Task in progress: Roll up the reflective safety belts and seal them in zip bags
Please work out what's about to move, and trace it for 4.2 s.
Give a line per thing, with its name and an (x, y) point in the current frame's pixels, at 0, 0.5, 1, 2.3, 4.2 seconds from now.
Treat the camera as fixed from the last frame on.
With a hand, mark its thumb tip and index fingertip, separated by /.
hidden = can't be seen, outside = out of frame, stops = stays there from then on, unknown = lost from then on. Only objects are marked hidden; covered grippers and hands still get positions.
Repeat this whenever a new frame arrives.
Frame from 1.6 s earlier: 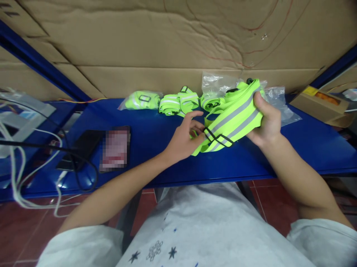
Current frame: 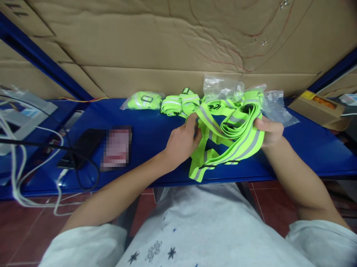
neon green reflective safety belt: (231, 137) (218, 133) (225, 120) (232, 118) (243, 112)
left hand: (197, 131)/(198, 117) (194, 120)/(193, 120) (196, 115)/(188, 120) (200, 115)/(193, 122) (203, 134)/(200, 123)
right hand: (254, 120)/(233, 115) (237, 117)/(225, 117) (248, 97)/(236, 96) (263, 91)/(246, 91) unknown

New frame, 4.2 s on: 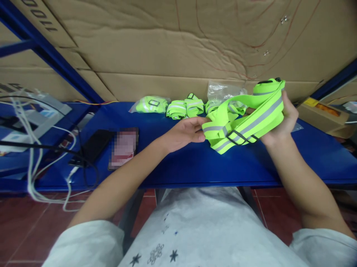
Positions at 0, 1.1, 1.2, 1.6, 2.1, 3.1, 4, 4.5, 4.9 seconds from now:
neon green reflective safety belt: (245, 117) (229, 121) (232, 120) (235, 118) (236, 122) (226, 127) (226, 130) (224, 133) (226, 140)
left hand: (207, 137)/(205, 127) (190, 127)/(192, 120) (190, 128)/(194, 122) (199, 124)/(197, 115) (200, 122)/(195, 115) (221, 160)/(215, 163) (220, 149)/(216, 117) (218, 148)/(217, 121) (226, 157)/(217, 117)

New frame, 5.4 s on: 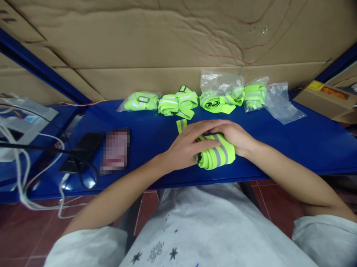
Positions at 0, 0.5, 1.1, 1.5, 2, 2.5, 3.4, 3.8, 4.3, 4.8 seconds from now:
neon green reflective safety belt: (215, 151) (206, 135) (213, 142) (213, 141) (213, 129) (213, 150) (203, 142) (216, 114) (213, 117) (215, 117)
left hand: (210, 149)/(221, 146) (214, 142)/(202, 122) (224, 156)/(223, 146) (225, 155)/(223, 145) (216, 147)/(211, 142) (215, 163)/(220, 142) (204, 125)/(196, 109) (207, 130)/(197, 115) (207, 127)/(195, 127) (208, 130)/(203, 121)
right hand: (208, 131)/(205, 130) (201, 141)/(199, 122) (209, 124)/(210, 112) (206, 129)/(208, 111) (211, 116)/(213, 114) unknown

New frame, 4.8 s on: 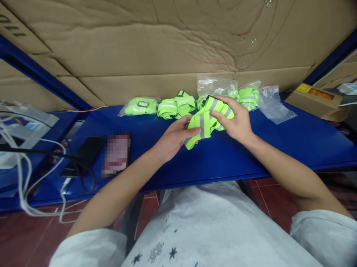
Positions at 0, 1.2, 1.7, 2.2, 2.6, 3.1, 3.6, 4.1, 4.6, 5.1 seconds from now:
neon green reflective safety belt: (211, 119) (209, 141) (212, 121) (211, 123) (211, 133) (209, 140) (211, 143) (190, 124) (203, 128) (243, 88)
left hand: (205, 130)/(200, 122) (194, 134)/(195, 124) (210, 136)/(203, 126) (214, 143)/(202, 131) (213, 155)/(209, 139) (219, 162)/(228, 149) (206, 142)/(222, 138) (202, 125)/(191, 111) (195, 140)/(198, 114) (206, 133)/(207, 124)
right hand: (210, 113)/(212, 98) (205, 119)/(201, 118) (210, 117)/(210, 103) (207, 118)/(208, 106) (202, 125)/(202, 121) (204, 131)/(197, 127) (203, 126)/(196, 128) (197, 139)/(191, 117) (193, 150)/(193, 119) (234, 90)/(238, 81)

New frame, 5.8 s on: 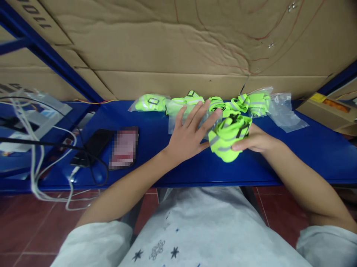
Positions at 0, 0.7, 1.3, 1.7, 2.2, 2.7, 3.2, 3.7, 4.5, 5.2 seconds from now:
neon green reflective safety belt: (229, 136) (231, 137) (229, 133) (231, 134) (224, 143) (219, 145) (220, 148) (218, 147) (216, 137) (218, 146)
clear plastic zip bag: (187, 120) (193, 129) (190, 127) (192, 131) (190, 135) (187, 137) (185, 138) (185, 138) (186, 135) (191, 142)
left hand: (213, 140)/(221, 112) (216, 147)/(219, 122) (213, 142)/(216, 118) (213, 142)/(215, 117) (208, 144)/(212, 125) (211, 156)/(210, 130) (213, 161)/(210, 134) (212, 152)/(212, 131) (211, 143)/(210, 122) (218, 153)/(217, 125)
right hand: (229, 151)/(217, 132) (227, 147)/(226, 125) (224, 136)/(225, 114) (227, 142)/(227, 114) (219, 146)/(216, 126) (214, 141)/(216, 136) (215, 141)/(213, 138) (211, 147)/(212, 137) (212, 142)/(214, 121) (214, 135)/(214, 135)

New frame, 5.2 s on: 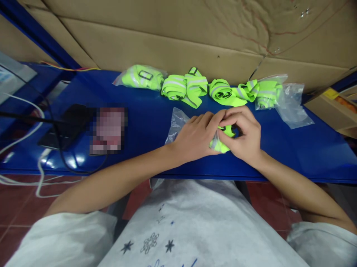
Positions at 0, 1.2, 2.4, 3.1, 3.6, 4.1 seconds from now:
neon green reflective safety belt: (221, 138) (178, 133) (197, 141) (199, 134) (194, 138) (191, 137)
clear plastic zip bag: (190, 131) (180, 133) (202, 137) (201, 131) (196, 133) (193, 131)
left hand: (219, 145)/(223, 113) (220, 144)/(243, 123) (214, 134)/(223, 120) (210, 117)/(201, 112) (213, 120)/(209, 113) (209, 118)/(208, 116)
right hand: (219, 126)/(220, 125) (212, 143)/(211, 149) (224, 145)/(219, 145) (234, 117)/(233, 116) (222, 125)/(224, 123) (225, 128)/(227, 129)

